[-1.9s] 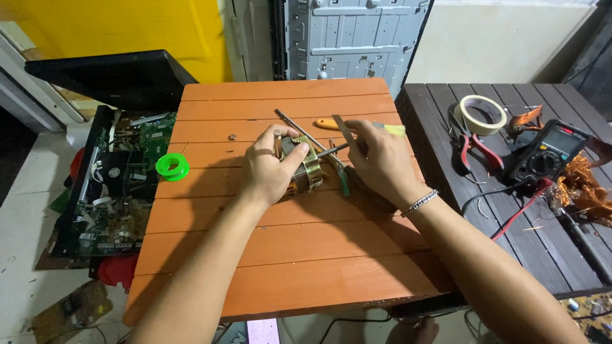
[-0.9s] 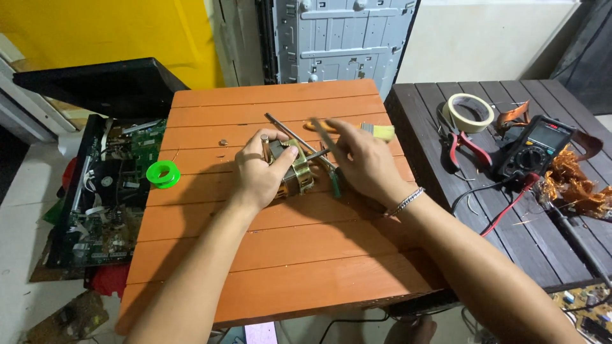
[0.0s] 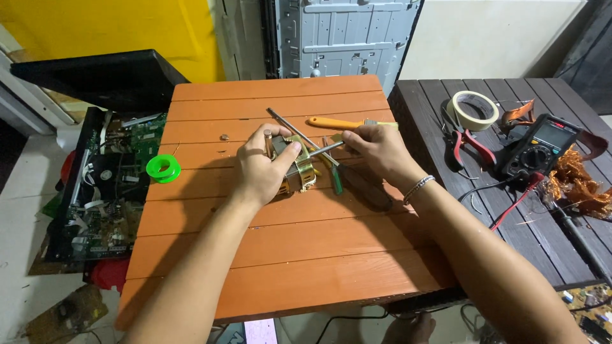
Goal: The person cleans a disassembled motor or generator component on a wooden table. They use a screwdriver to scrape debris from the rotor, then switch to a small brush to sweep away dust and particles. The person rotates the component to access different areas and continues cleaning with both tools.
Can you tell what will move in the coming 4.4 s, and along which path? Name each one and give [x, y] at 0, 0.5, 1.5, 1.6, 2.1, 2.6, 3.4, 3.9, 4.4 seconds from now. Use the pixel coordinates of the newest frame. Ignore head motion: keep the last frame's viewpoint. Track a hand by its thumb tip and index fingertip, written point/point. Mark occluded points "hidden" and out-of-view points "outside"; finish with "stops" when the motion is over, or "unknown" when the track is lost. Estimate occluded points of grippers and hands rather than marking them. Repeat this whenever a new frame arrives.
flat metal scraper blade: [335, 140] [356, 113] [334, 130] [334, 130] [328, 132] [332, 130] [332, 130] [325, 132] [328, 128]
right hand: [341, 135]/[343, 148] [353, 135]/[350, 133] [342, 145]/[334, 128] [342, 145]/[334, 127] [339, 151]/[332, 128] [341, 147]/[336, 124] [344, 145]/[334, 125] [337, 140]/[322, 125] [341, 143]/[333, 117]

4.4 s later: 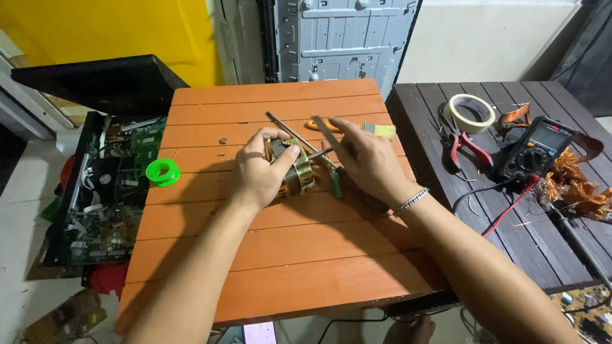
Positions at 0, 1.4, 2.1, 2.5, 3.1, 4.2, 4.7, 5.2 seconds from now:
flat metal scraper blade: [326, 132] [331, 125] [333, 133] [334, 138] [333, 135] [344, 123] [342, 126] [331, 131]
right hand: [338, 147]/[331, 121] [336, 153]/[335, 115] [342, 138]/[346, 157] [344, 145]/[343, 153] [342, 142]/[342, 150] [353, 143]/[352, 121] [348, 148]/[344, 122] [341, 154]/[338, 114]

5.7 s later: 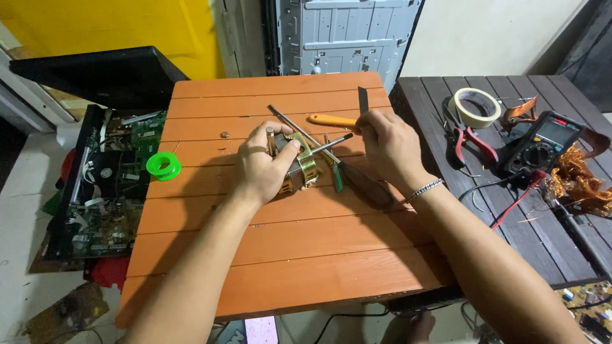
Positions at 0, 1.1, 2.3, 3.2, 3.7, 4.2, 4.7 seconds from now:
metal fan motor with shaft: [294, 162] [293, 163] [293, 162] [260, 148] [261, 145] [265, 160] [285, 166]
flat metal scraper blade: [363, 102] [357, 102] [356, 114] [354, 143] stops
white stringy rag: hidden hidden hidden [290, 165] [310, 164] [331, 139] [321, 153]
left hand: [294, 145]/[289, 136] [295, 144]/[290, 135] [293, 145]/[289, 137] [231, 113]/[248, 114] [240, 116]/[252, 107] [249, 128]/[260, 129] [279, 134]/[288, 140]
right hand: [361, 128]/[359, 127] [359, 129]/[357, 106] [360, 132]/[361, 107] [311, 200]/[291, 180] [309, 186]/[303, 177] [319, 161]/[319, 139] [325, 161]/[327, 150]

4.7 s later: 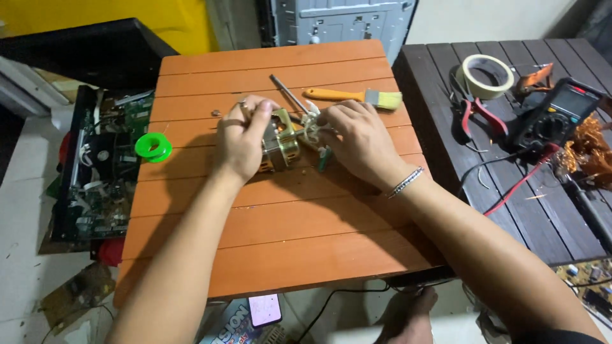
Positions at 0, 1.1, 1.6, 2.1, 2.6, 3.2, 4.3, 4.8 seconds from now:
metal fan motor with shaft: [275, 141] [281, 139] [282, 135] [285, 135] [287, 136] [273, 140] [275, 145] [274, 147]
long screwdriver with dark handle: [308, 113] [308, 113] [308, 113] [317, 124] [324, 134] [381, 178] [380, 196] [378, 198]
white stringy rag: [314, 127] [293, 147] [293, 151] [314, 138] [345, 138] stops
left hand: [268, 107]/[279, 114] [269, 101]/[278, 108] [268, 110]/[279, 108] [269, 109]/[277, 107] [282, 117]/[275, 98] [279, 110]/[279, 99] [276, 105]/[280, 113] [272, 108]/[280, 119]
right hand: [319, 136]/[321, 124] [299, 145]/[297, 147] [299, 147]/[298, 152] [319, 125]/[320, 122] [347, 159]/[357, 138] [426, 220]/[421, 215] [433, 254]/[424, 222] [427, 263]/[419, 230]

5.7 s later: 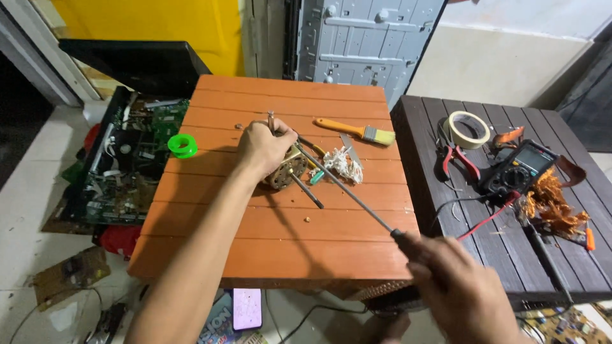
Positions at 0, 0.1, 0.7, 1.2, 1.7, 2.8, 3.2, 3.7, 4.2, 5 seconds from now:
metal fan motor with shaft: [284, 166] [284, 166] [284, 164] [282, 163] [284, 164] [278, 156] [280, 163] [292, 163] [302, 163] [302, 163]
long screwdriver with dark handle: [371, 211] [370, 211] [357, 244] [352, 232] [355, 228] [356, 149] [281, 113] [318, 122] [384, 212] [389, 213]
left hand: [291, 136]/[293, 142] [291, 136]/[293, 143] [290, 140]/[292, 136] [286, 142]/[295, 136] [288, 141]/[292, 140] [274, 133]/[276, 147] [280, 141]/[276, 138] [306, 134]/[299, 127] [303, 133]/[309, 138] [305, 132]/[305, 143]
right hand: [413, 269]/[402, 236] [413, 263]/[404, 238] [400, 299]/[396, 267] [399, 279]/[388, 255] [402, 275]/[392, 248] [376, 227]/[379, 203] [323, 173]/[333, 156] [341, 187]/[351, 173] [425, 265]/[423, 228] [442, 244]/[424, 228]

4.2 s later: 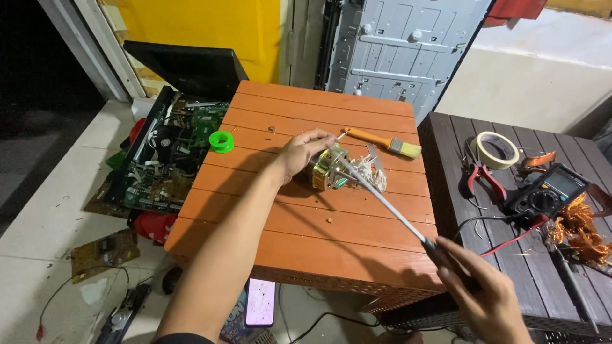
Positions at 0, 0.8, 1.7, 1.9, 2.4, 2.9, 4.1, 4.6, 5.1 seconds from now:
metal fan motor with shaft: [328, 167] [328, 167] [329, 168] [329, 169] [328, 166] [320, 156] stops
long screwdriver with dark handle: [404, 221] [410, 220] [401, 234] [402, 231] [423, 221] [380, 183] hidden hidden hidden
paintbrush with orange handle: [383, 142] [383, 142] [383, 142] [383, 142] [383, 142] [383, 142] [353, 114] [365, 123] [364, 124]
left hand: [332, 139]/[337, 144] [334, 139]/[332, 149] [334, 142]/[333, 148] [336, 143]/[335, 148] [325, 140]/[328, 144] [320, 132]/[318, 128] [321, 127]/[319, 129] [330, 128]/[309, 118] [339, 145]/[317, 106]
right hand: [442, 277]/[442, 240] [460, 255]/[444, 236] [443, 281]/[444, 273] [438, 271]/[438, 240] [460, 251]/[444, 244] [394, 213]/[403, 202] [331, 130]/[337, 141] [348, 127]/[353, 136] [342, 124]/[341, 117]

